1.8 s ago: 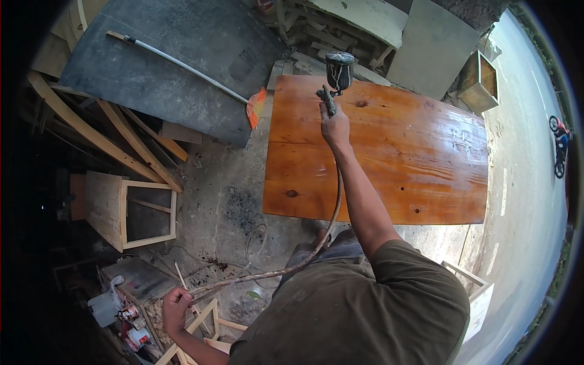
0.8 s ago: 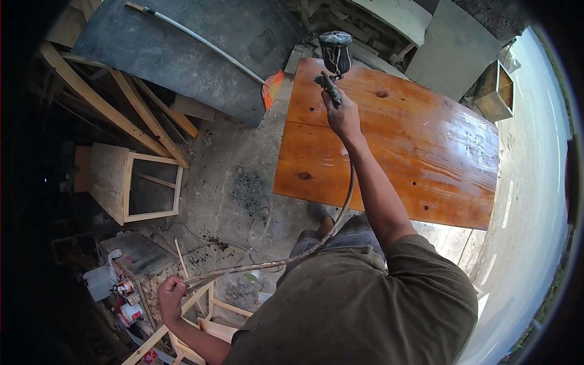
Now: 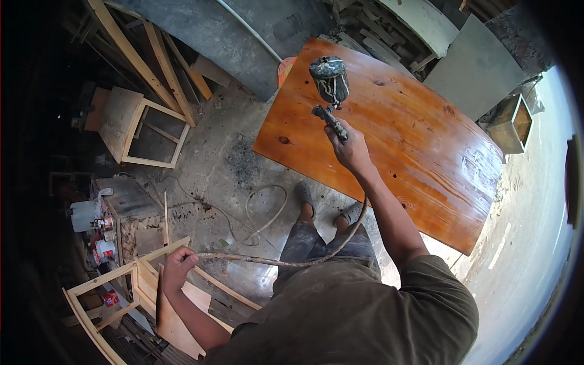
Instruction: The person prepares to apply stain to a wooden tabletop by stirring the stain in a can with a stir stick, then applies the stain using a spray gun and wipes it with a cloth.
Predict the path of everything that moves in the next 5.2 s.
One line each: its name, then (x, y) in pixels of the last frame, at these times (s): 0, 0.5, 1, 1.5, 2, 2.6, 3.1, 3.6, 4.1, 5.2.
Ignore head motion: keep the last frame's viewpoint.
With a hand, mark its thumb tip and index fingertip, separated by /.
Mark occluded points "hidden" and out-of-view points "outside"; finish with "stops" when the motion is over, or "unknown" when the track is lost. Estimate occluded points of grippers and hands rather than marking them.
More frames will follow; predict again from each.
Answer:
spray gun with paint cup: (330, 94) (279, 217) (180, 296) (170, 278) (170, 272) (137, 293) (128, 329) (182, 327) (194, 326) (119, 256)
air hose: (297, 265) (282, 287) (241, 340) (225, 339) (228, 337) (208, 290) (196, 315) (216, 315) (207, 307) (127, 237)
left hand: (198, 256)/(195, 258) (214, 285)/(215, 284) (217, 305)/(217, 298) (192, 303)/(193, 290) (184, 297)/(187, 280) (146, 304)/(150, 291) (138, 339)/(138, 323) (194, 337)/(193, 327) (205, 332)/(203, 328) (122, 254)/(124, 256)
right hand: (328, 130)/(331, 124) (295, 251)/(294, 235) (214, 319)/(205, 305) (189, 302)/(187, 290) (202, 293)/(183, 283) (239, 293)/(226, 279) (351, 230)/(356, 222) (286, 229)/(283, 215) (240, 239)/(240, 229) (149, 156)/(151, 154)

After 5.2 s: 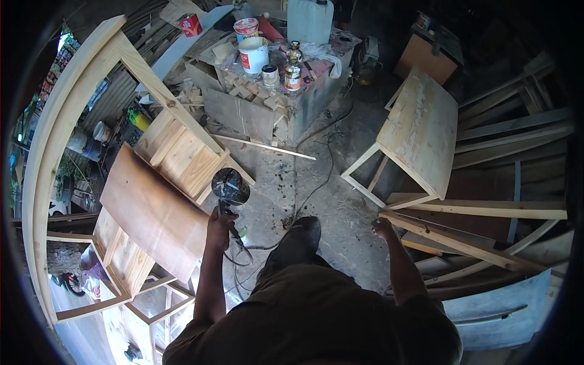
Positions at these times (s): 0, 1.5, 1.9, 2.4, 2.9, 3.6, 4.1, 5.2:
spray gun with paint cup: (229, 194) (254, 142) (256, 159) (272, 248) (255, 345) outside outside outside
air hose: (265, 247) (301, 122) (321, 213) (347, 295) (316, 350) outside hidden outside
light grey cloth rag: (323, 57) (323, 57) (293, 36) (255, 222) (250, 287) (271, 341) (248, 338) (232, 315)
left hand: (232, 217)/(230, 208) (275, 145)/(269, 146) (283, 163)/(276, 170) (317, 255)/(307, 262) (291, 331)/(285, 336) outside outside outside/(346, 364)
right hand: (370, 225)/(372, 224) (335, 0)/(340, 3) (313, 6)/(295, 11) (242, 201)/(235, 229) (222, 330)/(233, 346) outside outside (229, 361)/(230, 355)

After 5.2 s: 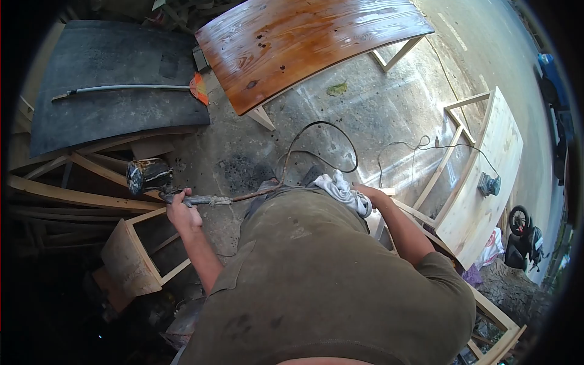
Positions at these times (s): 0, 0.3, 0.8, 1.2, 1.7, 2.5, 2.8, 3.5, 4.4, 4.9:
spray gun with paint cup: (160, 182) (156, 183) (155, 177) (147, 163) (145, 155) (158, 146) (166, 145) (172, 173) (181, 173) (175, 169)
air hose: (286, 164) (278, 162) (273, 149) (254, 135) (237, 129) (244, 148) (259, 142) (261, 152) (262, 152) (259, 162)
light grey cloth rag: (342, 193) (348, 166) (340, 181) (298, 159) (293, 147) (333, 126) (332, 108) (343, 108) (308, 91) (352, 80)
left hand: (181, 193)/(176, 189) (178, 193)/(173, 190) (174, 186)/(171, 184) (163, 170)/(161, 170) (159, 163)/(157, 162) (173, 151)/(170, 153) (184, 149)/(181, 151) (190, 173)/(188, 175) (197, 175)/(194, 178) (191, 174)/(191, 175)
right hand: (344, 192)/(340, 197) (344, 175)/(351, 160) (328, 153)/(330, 162) (298, 154)/(289, 137) (265, 125)/(267, 137) (332, 102)/(323, 100) (321, 81)/(324, 76) (331, 83)/(318, 86) (295, 75)/(293, 66) (362, 68)/(370, 75)

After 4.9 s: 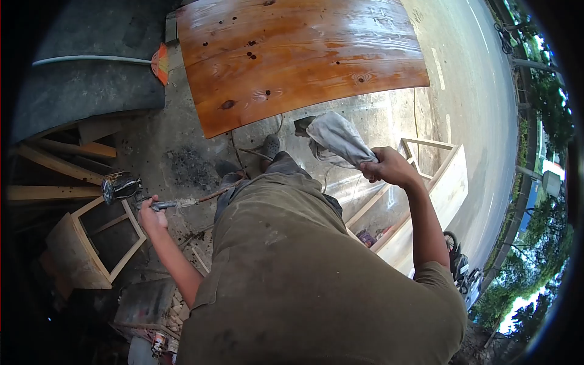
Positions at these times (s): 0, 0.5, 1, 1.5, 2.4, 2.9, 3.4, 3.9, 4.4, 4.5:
spray gun with paint cup: (130, 192) (126, 168) (126, 171) (129, 181) (151, 187) (154, 189) (153, 192) stops
air hose: (219, 193) (209, 190) (206, 191) (212, 186) (245, 178) (258, 175) (256, 173) (254, 176) stops
light grey cloth rag: (338, 141) (423, 278) (284, 222) (337, 177) (349, 82) (344, 72) (353, 82) (349, 76) (345, 75) (345, 73)
left hand: (149, 199)/(147, 198) (144, 181)/(141, 180) (144, 183)/(142, 182) (147, 188)/(145, 188) (172, 192)/(170, 192) (179, 195)/(176, 196) (178, 197)/(174, 198) (176, 199)/(173, 201) (174, 197)/(170, 199) (172, 197)/(169, 199)
right hand: (361, 165)/(364, 167) (495, 297)/(496, 277) (273, 216)/(270, 195) (322, 151)/(320, 133) (351, 82)/(350, 76) (344, 72)/(342, 69) (356, 70)/(354, 65) (338, 69)/(338, 67) (333, 67)/(333, 64) (335, 65)/(335, 62)

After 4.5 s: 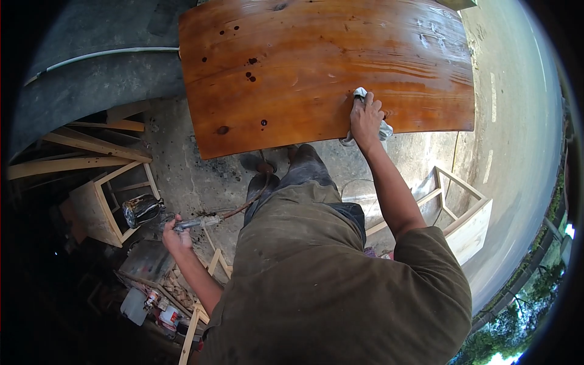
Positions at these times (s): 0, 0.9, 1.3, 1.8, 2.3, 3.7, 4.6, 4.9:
air hose: (246, 205) (235, 205) (235, 206) (222, 208) stops
light grey cloth rag: (369, 119) (320, 143) (276, 132) (252, 132) (259, 131) (267, 111) stops
left hand: (171, 220)/(169, 219) (168, 218)/(165, 217) (169, 220)/(167, 220) (160, 218)/(159, 218) (160, 218)/(158, 216) (165, 224)/(164, 223) (162, 218)/(161, 216) (162, 217)/(159, 213)
right hand: (358, 107)/(360, 101) (302, 146)/(304, 138) (259, 133)/(262, 129) (256, 142)/(256, 134) (266, 138)/(265, 128) (249, 86)/(243, 72) (252, 87)/(248, 69) (245, 69)/(239, 53)

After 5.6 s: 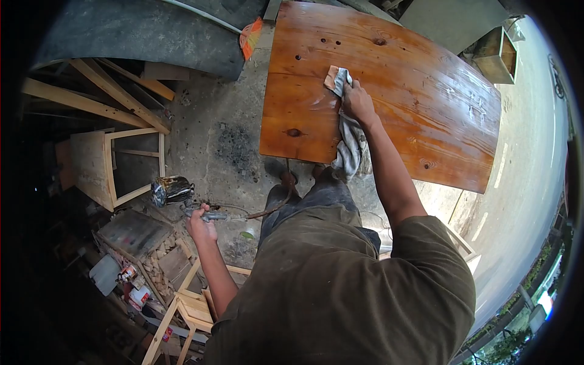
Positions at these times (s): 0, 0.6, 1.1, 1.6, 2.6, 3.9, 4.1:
light grey cloth rag: (349, 132) (350, 130) (349, 125) (350, 107) (343, 105) (343, 113) (342, 126)
right hand: (348, 94)/(348, 87) (349, 82)/(351, 74) (343, 78)/(347, 76) (346, 35)/(350, 36) (323, 39)/(325, 37) (331, 34)/(332, 32) (309, 44)/(310, 43)

